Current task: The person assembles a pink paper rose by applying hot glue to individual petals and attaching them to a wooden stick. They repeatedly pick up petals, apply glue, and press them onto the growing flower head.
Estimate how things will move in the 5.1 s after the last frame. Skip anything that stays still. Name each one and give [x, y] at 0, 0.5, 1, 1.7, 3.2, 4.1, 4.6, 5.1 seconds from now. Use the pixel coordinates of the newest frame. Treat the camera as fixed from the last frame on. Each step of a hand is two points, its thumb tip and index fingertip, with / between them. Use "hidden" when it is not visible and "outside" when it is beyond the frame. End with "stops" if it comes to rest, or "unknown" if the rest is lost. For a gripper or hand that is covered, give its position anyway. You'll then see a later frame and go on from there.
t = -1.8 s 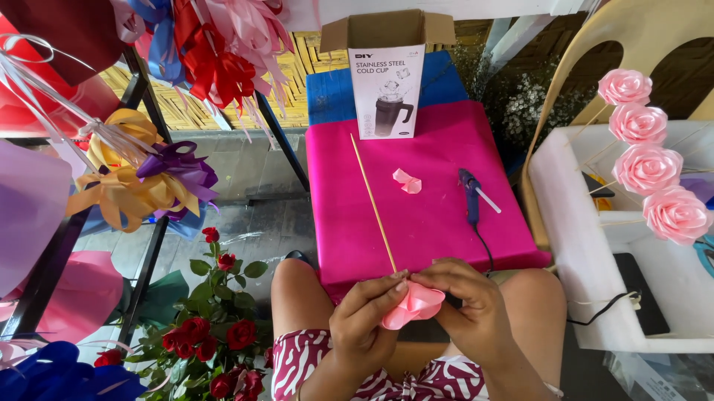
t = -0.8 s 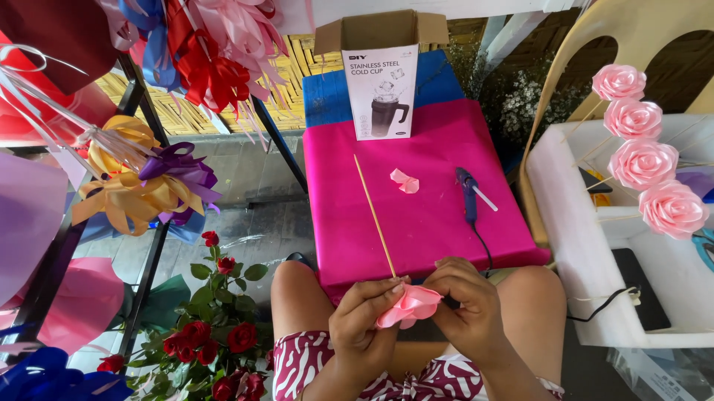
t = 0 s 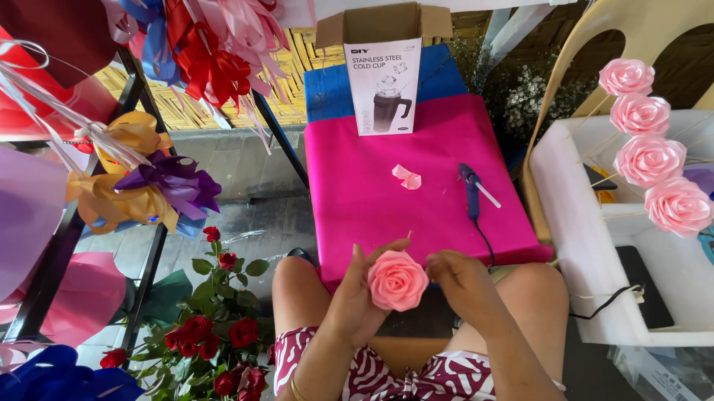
pink rose on wooden stick: [397, 280] [396, 273] [389, 274] [374, 258] [377, 212] stops
blue hot glue gun: [471, 184] [471, 184] [471, 184] [471, 184] [471, 184] [466, 183] [439, 202] [424, 210]
pink petal: [412, 180] [412, 180] [412, 180] [412, 180] [404, 223] stops
left hand: [357, 247]/[408, 243] [358, 247]/[403, 240] [350, 250]/[397, 241] [327, 220]/[379, 223] [393, 227]/[376, 193] [395, 225]/[372, 190] stops
right hand: [428, 260]/[426, 279] [385, 278]/[408, 232] [408, 263]/[412, 234] [425, 209]/[427, 208] [414, 220]/[411, 216] [459, 192]/[466, 202] [439, 218]/[451, 222] [423, 230]/[443, 236]

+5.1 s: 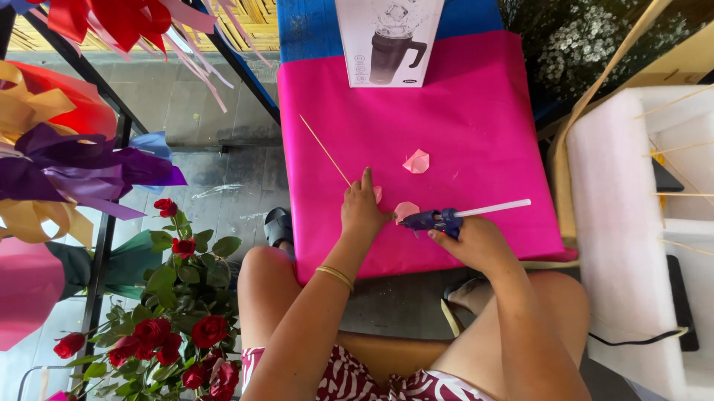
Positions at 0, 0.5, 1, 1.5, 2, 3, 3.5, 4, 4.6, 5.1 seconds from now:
pink rose on wooden stick: [373, 195] [372, 196] [373, 195] [373, 196] [373, 196] [409, 317] [415, 322] [413, 306] [406, 303] [400, 291]
blue hot glue gun: [436, 222] [438, 221] [454, 217] [495, 175] stops
pink petal: [406, 212] [406, 212] [406, 212] [406, 212] [406, 212] [449, 300] [444, 310] [428, 283] [426, 279] [412, 276]
left hand: [394, 218]/[365, 170] [394, 218]/[365, 170] [394, 218]/[366, 171] [394, 219]/[366, 171] [393, 218]/[366, 171] [405, 315]/[408, 296] [395, 323]/[410, 290] [404, 309]/[419, 278] [408, 302]/[404, 300] [400, 294]/[397, 268]
right hand: [430, 238]/[454, 243] [430, 235]/[455, 245] [445, 231]/[471, 241] [486, 185]/[496, 185] [423, 213]/[426, 196] [464, 314]/[481, 316] [458, 319]/[473, 323] [462, 303]/[450, 276] [450, 285]/[445, 282] [428, 317]/[418, 269]

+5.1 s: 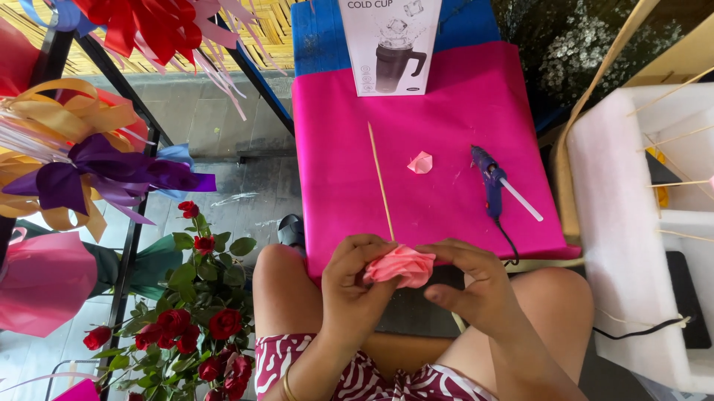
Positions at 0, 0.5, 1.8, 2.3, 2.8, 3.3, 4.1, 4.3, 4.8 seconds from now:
pink rose on wooden stick: [399, 267] [405, 275] [338, 205] [372, 198] [372, 194] stops
blue hot glue gun: [490, 174] [490, 174] [490, 174] [490, 174] [490, 170] [427, 212] [422, 213] [424, 213] [443, 209]
pink petal: [411, 255] [414, 273] hidden hidden hidden hidden hidden hidden hidden
pink petal: [421, 164] [421, 164] [413, 198] [401, 209] stops
left hand: [399, 271]/[396, 246] [396, 271]/[404, 255] [350, 205]/[333, 178] [393, 217]/[366, 176] [394, 216]/[364, 174] stops
right hand: [424, 290]/[416, 249] [420, 268]/[417, 260] [424, 200]/[408, 169] [404, 207]/[392, 181] [473, 182]/[498, 181] [426, 226]/[439, 227] [420, 230]/[439, 231] [422, 230]/[441, 231] [441, 224]/[462, 229]

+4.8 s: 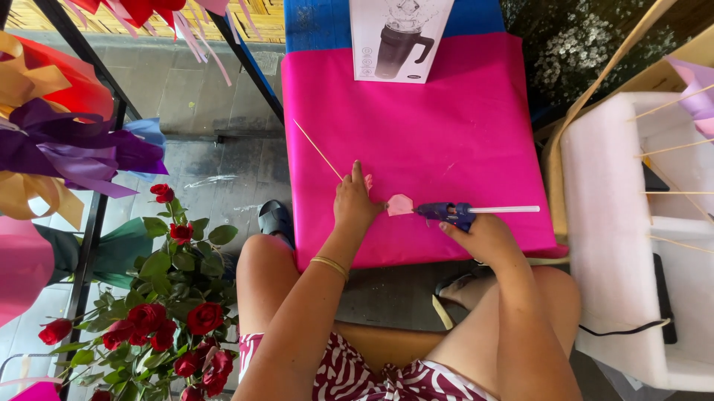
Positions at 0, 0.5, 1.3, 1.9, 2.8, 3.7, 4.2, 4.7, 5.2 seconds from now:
pink rose on wooden stick: [365, 184] [365, 185] [367, 191] [382, 300] [388, 331] [380, 292] [390, 310] [388, 303] [391, 301]
blue hot glue gun: [448, 213] [493, 167] [492, 174] stops
pink petal: [399, 205] [399, 205] [404, 199] [425, 282] [404, 335] [391, 282] [399, 308] [397, 300] [400, 296]
left hand: [386, 208]/[355, 164] [386, 209]/[355, 164] [383, 204]/[359, 170] [385, 302]/[382, 274] [381, 320]/[381, 283] [376, 293]/[370, 273] [385, 317]/[382, 301] [368, 303]/[378, 299] [375, 295]/[378, 293]
right hand: [440, 225]/[459, 230] [483, 173]/[493, 173] [407, 199]/[409, 195] [442, 282]/[455, 285] [422, 331]/[435, 334] [418, 297]/[408, 273] [409, 303]/[400, 291] [406, 295]/[403, 296] [407, 299]/[408, 299]

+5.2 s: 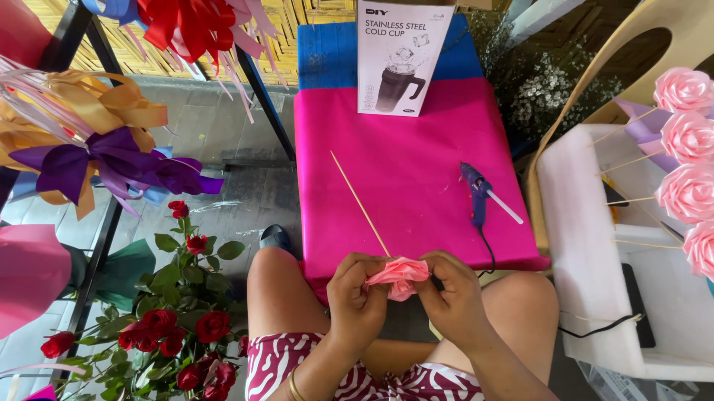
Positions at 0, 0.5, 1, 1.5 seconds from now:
left hand: [384, 272]/[387, 270] [363, 235]/[398, 223] [349, 232]/[397, 221] [353, 243]/[411, 239]
right hand: [412, 272]/[412, 276] [431, 262]/[448, 241] [405, 312]/[411, 302] [432, 272]/[463, 227]

